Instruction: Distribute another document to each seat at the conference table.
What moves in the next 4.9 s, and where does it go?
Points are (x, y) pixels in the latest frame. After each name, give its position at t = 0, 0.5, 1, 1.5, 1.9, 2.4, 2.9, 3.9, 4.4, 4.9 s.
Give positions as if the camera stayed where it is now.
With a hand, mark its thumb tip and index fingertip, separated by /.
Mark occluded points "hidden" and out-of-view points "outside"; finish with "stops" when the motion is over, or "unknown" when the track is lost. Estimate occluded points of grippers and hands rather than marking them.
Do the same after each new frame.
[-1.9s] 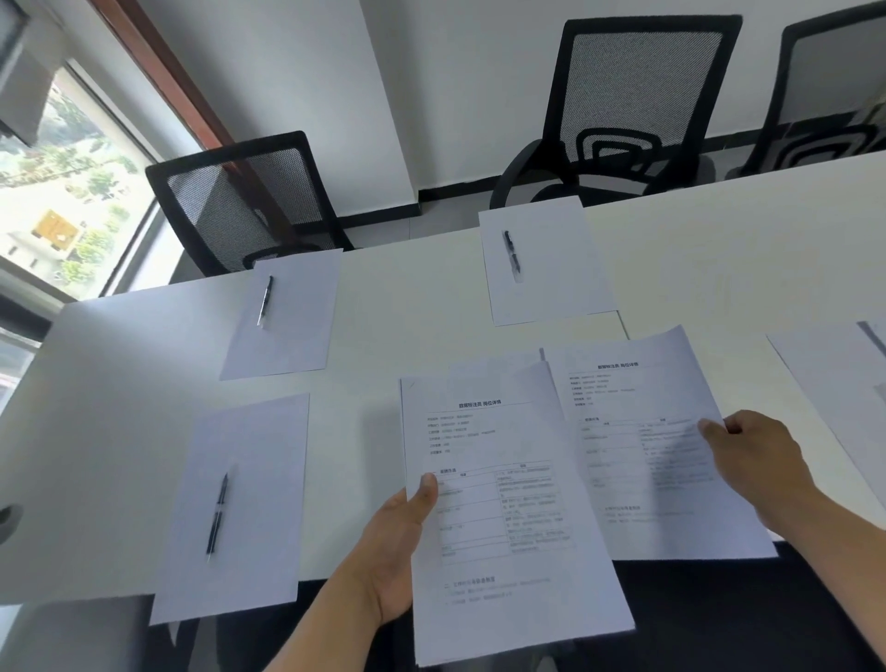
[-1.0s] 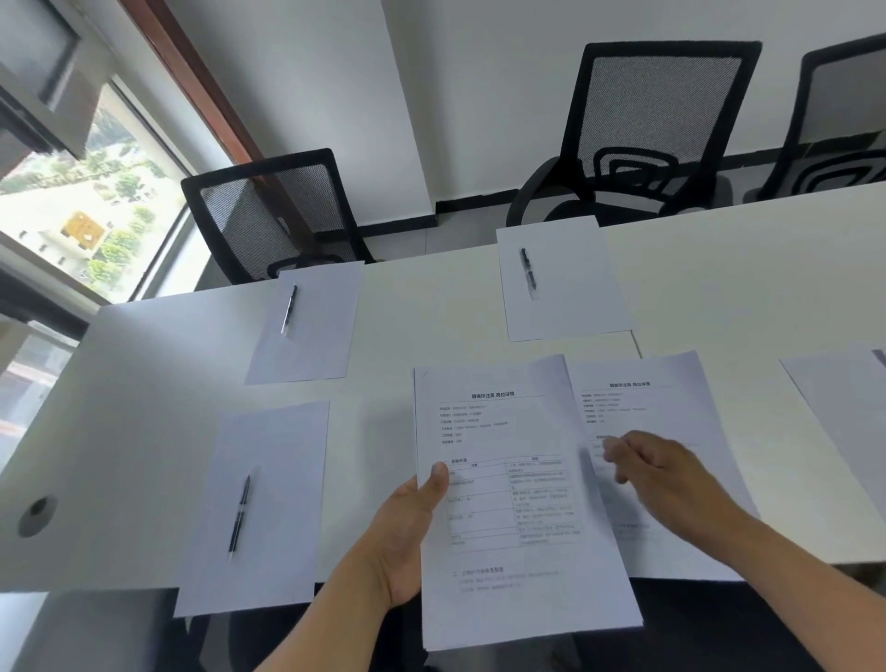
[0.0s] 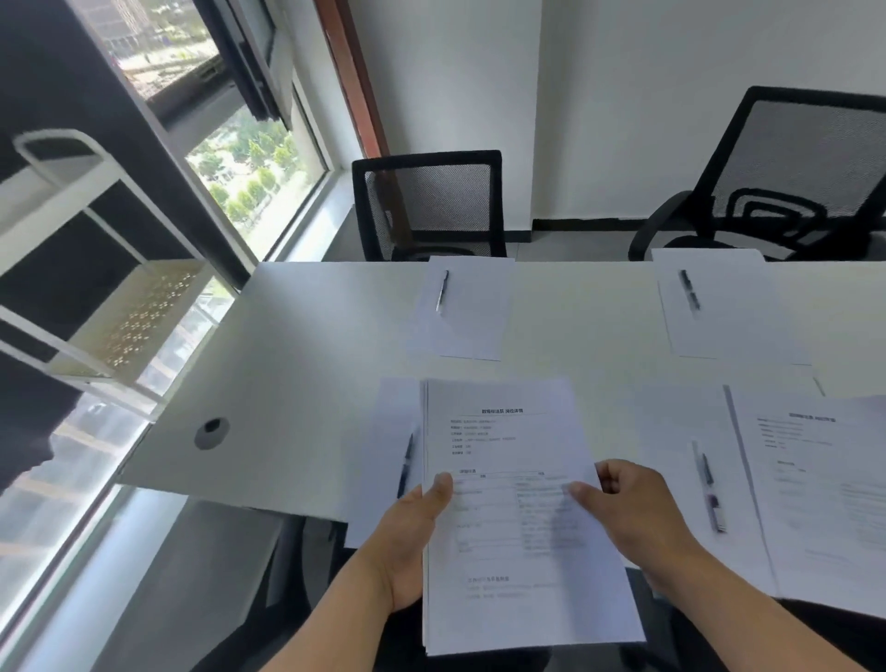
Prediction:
stack of printed documents: (521, 510) (449, 517) (441, 506) (387, 492) (379, 485) (377, 482) (394, 468) (689, 484) hidden hidden
printed document: hidden (467, 514) (472, 501) (512, 479) (520, 478) (521, 477) (511, 469) (511, 469) (511, 469) hidden
left hand: (453, 474)/(478, 483) (383, 486)/(411, 496) (380, 474)/(404, 487) (340, 463)/(368, 475) (324, 457)/(352, 468) (325, 452)/(353, 463) (344, 436)/(372, 450) (600, 391)/(624, 407) unknown
right hand: (570, 488)/(582, 495) (515, 490)/(519, 513) (521, 472)/(520, 489) (556, 461)/(556, 474) (564, 460)/(568, 472) (560, 459)/(565, 477) (497, 430)/(497, 449) (801, 476)/(781, 478) unknown

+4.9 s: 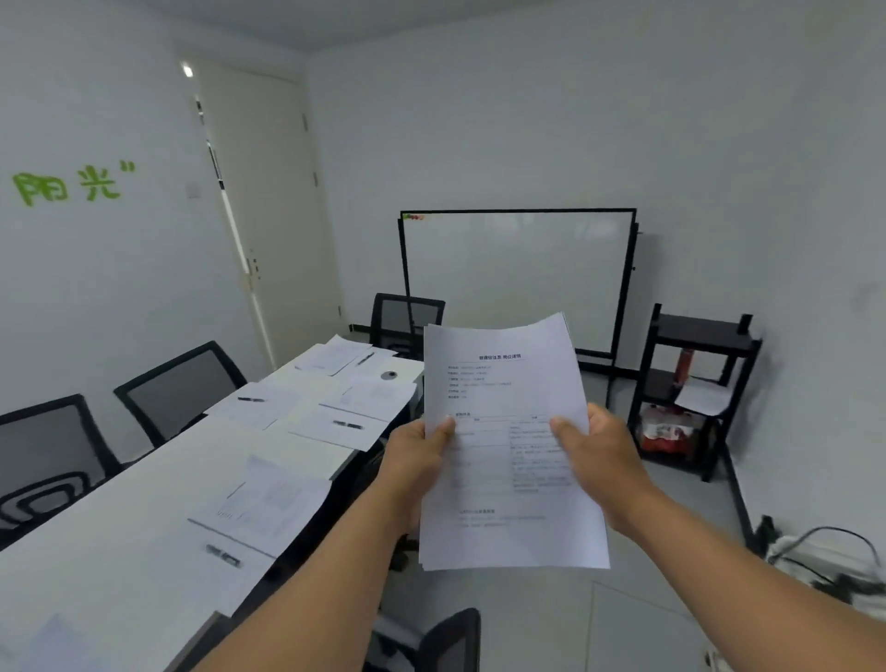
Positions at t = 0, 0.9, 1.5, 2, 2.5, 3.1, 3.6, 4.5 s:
stack of printed documents: (508, 443) (595, 265) (582, 226) (537, 209) (511, 199) (447, 202) (399, 202) (295, 214)
left hand: (449, 417)/(462, 431) (564, 263)/(569, 262) (563, 223)/(566, 222) (521, 205)/(524, 204) (499, 197)/(500, 197) (437, 204)/(438, 205) (390, 203)/(390, 204) (290, 217)/(290, 218)
right hand: (558, 416)/(551, 418) (625, 247)/(623, 254) (604, 214)/(605, 221) (554, 201)/(554, 206) (522, 192)/(522, 196) (456, 195)/(456, 199) (406, 195)/(407, 200) (298, 205)/(297, 212)

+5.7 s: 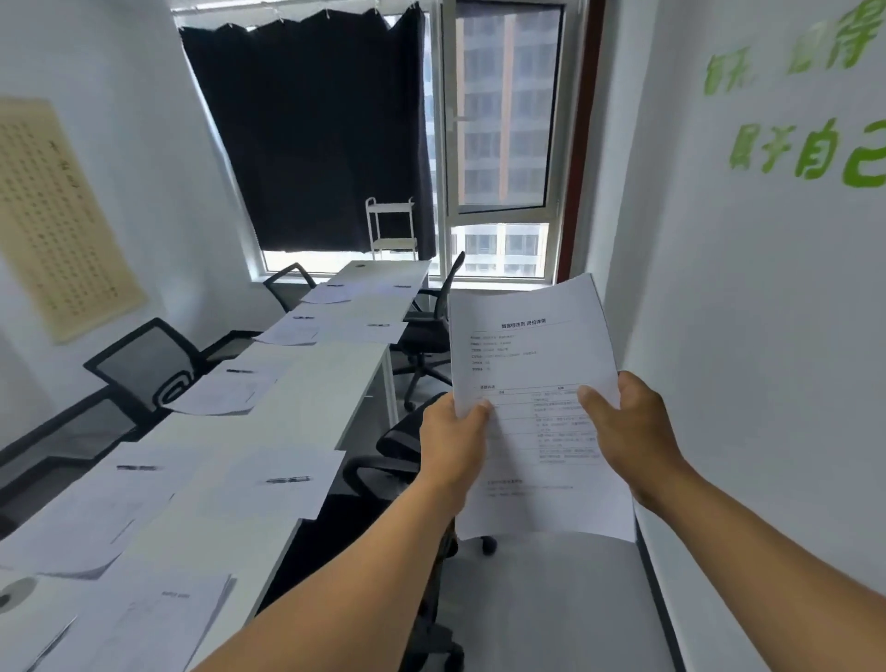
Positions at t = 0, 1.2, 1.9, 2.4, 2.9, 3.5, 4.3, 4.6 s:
stack of printed documents: (537, 409) (384, 348) (322, 411) (306, 444) (303, 471) (296, 477) (296, 451) (298, 430)
printed document: hidden hidden hidden hidden (306, 459) (305, 455) (312, 450) (268, 484)
left hand: (483, 404)/(492, 401) (356, 359)/(358, 358) (297, 424)/(294, 425) (280, 465)/(282, 462) (277, 490)/(280, 486) (268, 499)/(271, 495) (269, 471)/(270, 467) (268, 449)/(271, 445)
right hand: (587, 384)/(585, 394) (393, 324)/(392, 328) (323, 390)/(329, 389) (309, 422)/(320, 426) (308, 417)/(318, 415) (306, 418)/(312, 418) (306, 418)/(315, 418) (295, 395)/(310, 412)

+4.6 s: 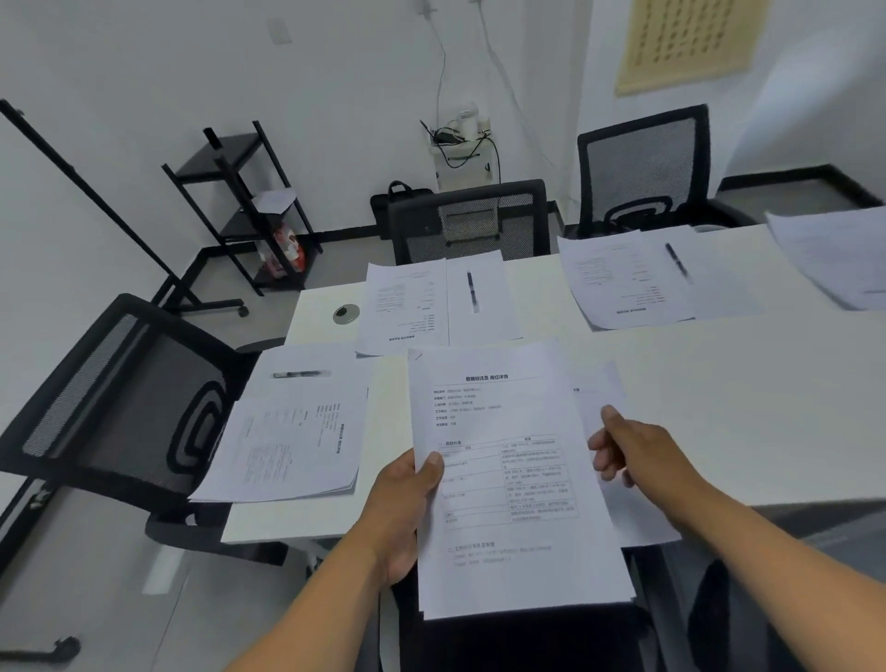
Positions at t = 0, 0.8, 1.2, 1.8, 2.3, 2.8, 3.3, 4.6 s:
stack of printed documents: (512, 474) (804, 571) outside hidden hidden hidden outside outside
left hand: (439, 454)/(459, 448) (663, 472)/(699, 485) outside unknown
right hand: (606, 410)/(596, 455) outside unknown

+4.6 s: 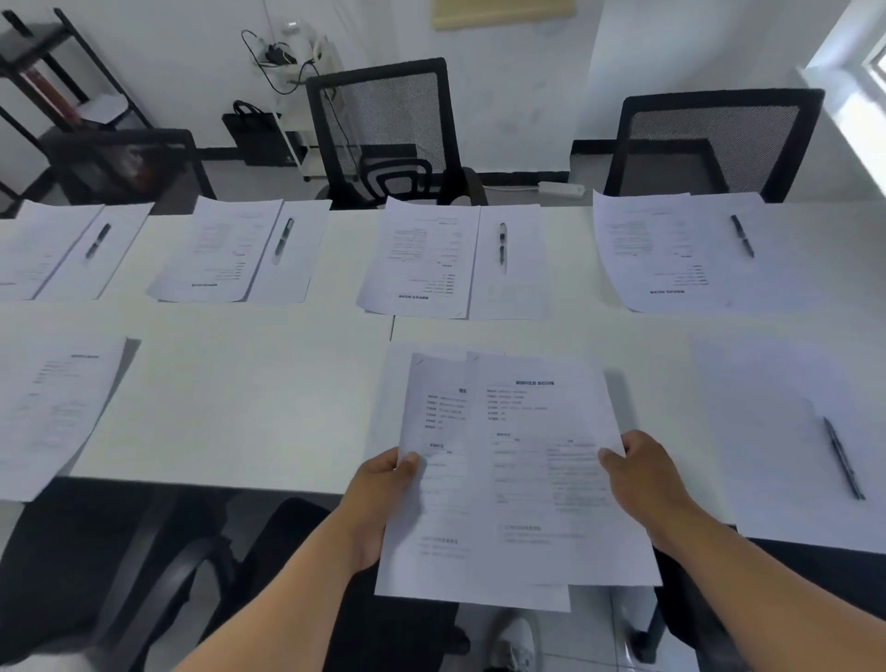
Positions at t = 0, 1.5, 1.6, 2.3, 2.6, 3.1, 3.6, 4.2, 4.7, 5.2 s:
stack of printed documents: (450, 482) (515, 416) (537, 417) (829, 448) outside outside outside outside outside outside
printed document: (554, 468) (591, 432) stops
left hand: (416, 461)/(437, 468) (443, 391)/(463, 395) (466, 389)/(484, 393) (741, 421)/(719, 450) (880, 449)/(880, 475) outside outside (840, 423)/(838, 440) (846, 421)/(833, 435) outside/(838, 385)
right hand: (606, 449)/(609, 463) (568, 393)/(571, 411) (592, 397)/(589, 407) outside outside outside outside outside outside outside

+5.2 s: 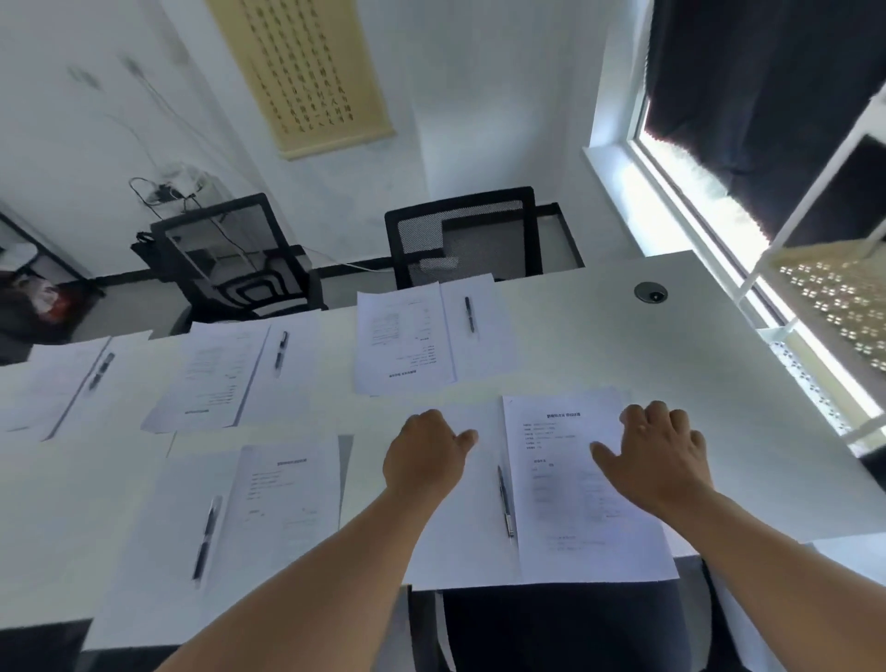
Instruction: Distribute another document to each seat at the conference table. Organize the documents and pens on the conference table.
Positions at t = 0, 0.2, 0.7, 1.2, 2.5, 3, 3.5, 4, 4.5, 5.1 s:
left hand: (469, 428)/(440, 448) (445, 396)/(412, 414) (455, 454)/(433, 370) (462, 530)/(448, 431) (497, 548)/(493, 462) (503, 546)/(501, 461) (503, 546)/(501, 461) (502, 543)/(502, 458) (500, 545)/(501, 456) (487, 555)/(479, 453)
right hand: (595, 438)/(627, 422) (579, 407)/(611, 385) (515, 449)/(540, 350) (514, 516)/(537, 415) (573, 534)/(562, 452) (591, 531)/(571, 451) (589, 530)/(573, 450) (590, 531)/(573, 450) (589, 530)/(573, 449) (574, 529)/(562, 443)

